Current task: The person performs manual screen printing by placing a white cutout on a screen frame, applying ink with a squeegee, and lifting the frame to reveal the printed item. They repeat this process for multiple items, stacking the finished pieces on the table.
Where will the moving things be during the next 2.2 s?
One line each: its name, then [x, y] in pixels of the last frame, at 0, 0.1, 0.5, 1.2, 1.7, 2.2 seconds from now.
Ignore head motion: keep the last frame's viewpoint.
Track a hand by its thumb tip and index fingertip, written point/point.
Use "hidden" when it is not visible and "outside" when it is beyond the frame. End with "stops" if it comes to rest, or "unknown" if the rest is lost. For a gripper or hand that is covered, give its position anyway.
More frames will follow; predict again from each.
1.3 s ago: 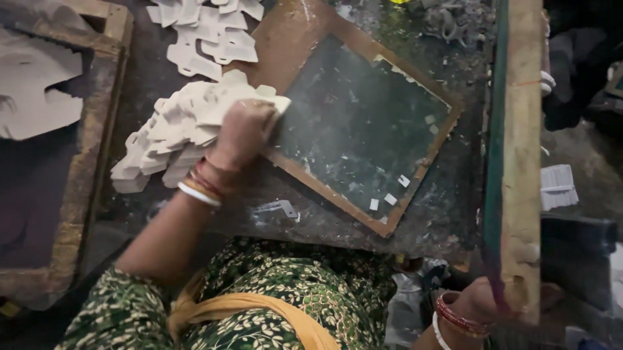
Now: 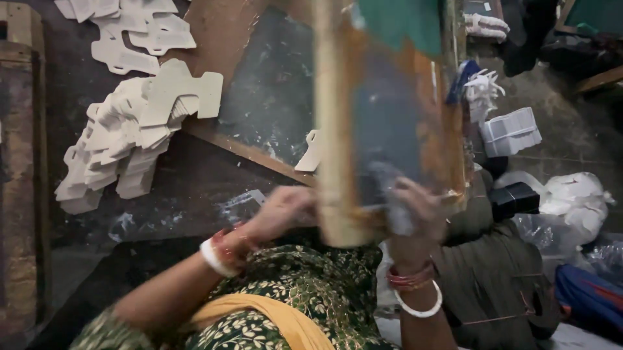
wooden screen printing frame: [389, 102] [367, 101] [363, 97] [361, 96] [461, 100] [473, 104]
ink squeegee: [391, 194] [338, 189] [338, 102] [353, 189] [525, 189] [548, 194]
left hand: [312, 203]/[326, 201] [292, 204]/[300, 195] [280, 231]/[263, 212] [293, 240]/[281, 218] [309, 130]/[304, 126] [308, 131]/[300, 124]
right hand: [402, 205]/[405, 195] [362, 195]/[356, 181] [347, 120]/[341, 104] [368, 209]/[362, 192] [487, 221]/[509, 225] [494, 223]/[524, 225]

